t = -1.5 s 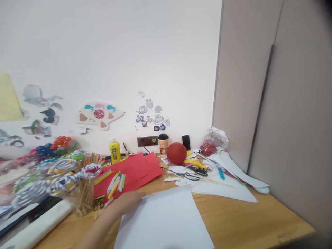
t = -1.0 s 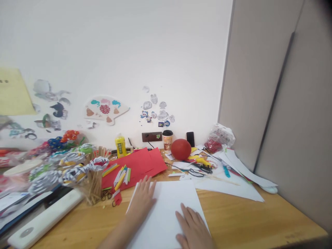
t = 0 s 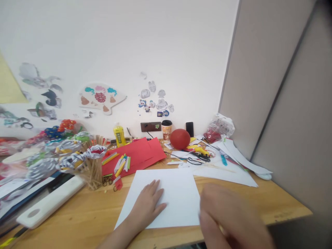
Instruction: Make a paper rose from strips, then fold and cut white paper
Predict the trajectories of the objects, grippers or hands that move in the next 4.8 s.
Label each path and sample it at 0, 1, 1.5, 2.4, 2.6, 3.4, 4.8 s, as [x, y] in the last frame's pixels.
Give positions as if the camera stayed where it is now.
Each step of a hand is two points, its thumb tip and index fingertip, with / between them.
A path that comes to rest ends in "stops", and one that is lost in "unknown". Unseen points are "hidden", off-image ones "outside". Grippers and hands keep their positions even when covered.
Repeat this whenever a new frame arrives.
thin stack of white paper sheets: [165, 196] [163, 195] [164, 192] [161, 162] [162, 165] [165, 155] [160, 181]
single white paper sheet: hidden hidden hidden [164, 214] [164, 214] [164, 214] [233, 171]
left hand: [165, 204]/[164, 190] [162, 227]/[165, 207] [162, 219]/[164, 210] [137, 164]/[134, 175] [140, 166]/[141, 172] [150, 172]/[151, 169] [143, 176]/[148, 174]
right hand: [200, 212]/[199, 226] [189, 222]/[187, 216] [188, 218]/[187, 214] [183, 155]/[181, 148] [181, 157]/[179, 151] [173, 169]/[172, 165] [244, 186]/[240, 179]

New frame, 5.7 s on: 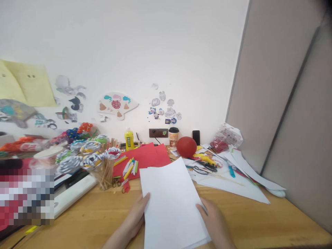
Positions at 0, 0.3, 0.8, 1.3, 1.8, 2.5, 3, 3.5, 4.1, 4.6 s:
thin stack of white paper sheets: [167, 207] [166, 208] [167, 210] [172, 215] [169, 188] [174, 167] [165, 165] [170, 165] [168, 193] [170, 210]
single white paper sheet: [173, 204] [172, 205] [172, 205] [214, 177] [227, 186] stops
left hand: [153, 192]/[157, 190] [151, 193]/[158, 192] [152, 192]/[159, 192] [158, 199]/[157, 191] [149, 184]/[149, 178] [162, 180]/[159, 175] unknown
right hand: [198, 203]/[194, 203] [198, 206]/[195, 201] [195, 210]/[192, 201] [237, 192]/[243, 186] [201, 180]/[199, 172] [182, 180]/[182, 173] [182, 185]/[179, 178] [178, 194]/[177, 185] [199, 205]/[196, 186] [193, 217]/[190, 225]

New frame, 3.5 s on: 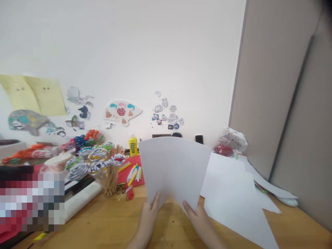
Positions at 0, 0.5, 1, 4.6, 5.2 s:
thin stack of white paper sheets: [174, 171] [173, 200] [175, 218] [175, 182] [182, 223]
left hand: [161, 194]/[161, 193] [157, 211]/[159, 212] [160, 234]/[161, 225] [155, 212]/[155, 208] [162, 240]/[166, 226]
right hand: [183, 200]/[181, 191] [205, 213]/[201, 193] [198, 225]/[196, 234] [192, 210]/[192, 196] [212, 213]/[203, 215]

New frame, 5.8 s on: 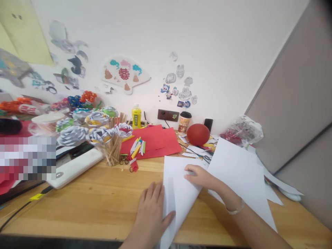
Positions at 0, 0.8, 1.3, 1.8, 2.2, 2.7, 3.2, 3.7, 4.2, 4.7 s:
thin stack of white paper sheets: [181, 190] [176, 184] [173, 175] stops
left hand: [167, 209]/[163, 187] [195, 214]/[186, 195] [167, 192]/[170, 181] [177, 202]/[171, 187] [175, 214]/[166, 199] [175, 217]/[163, 200] [177, 220]/[165, 200] [174, 224]/[160, 203] [175, 227]/[162, 203] [185, 235]/[168, 197]
right hand: [186, 175]/[185, 176] [174, 171]/[170, 166] [173, 160]/[176, 160] [169, 166]/[174, 169] stops

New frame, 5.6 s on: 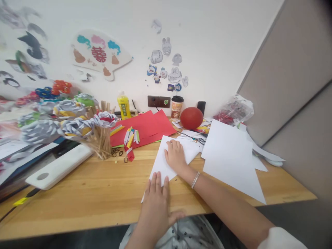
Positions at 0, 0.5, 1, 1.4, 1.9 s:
thin stack of white paper sheets: [168, 162] [170, 160] [170, 160] [170, 160] [173, 154]
left hand: [184, 213]/[168, 178] [182, 213]/[168, 178] [160, 231]/[154, 196] [143, 232]/[142, 201] [182, 187]/[181, 166]
right hand: [166, 150]/[166, 143] [184, 140]/[183, 137] [187, 138]/[186, 139] stops

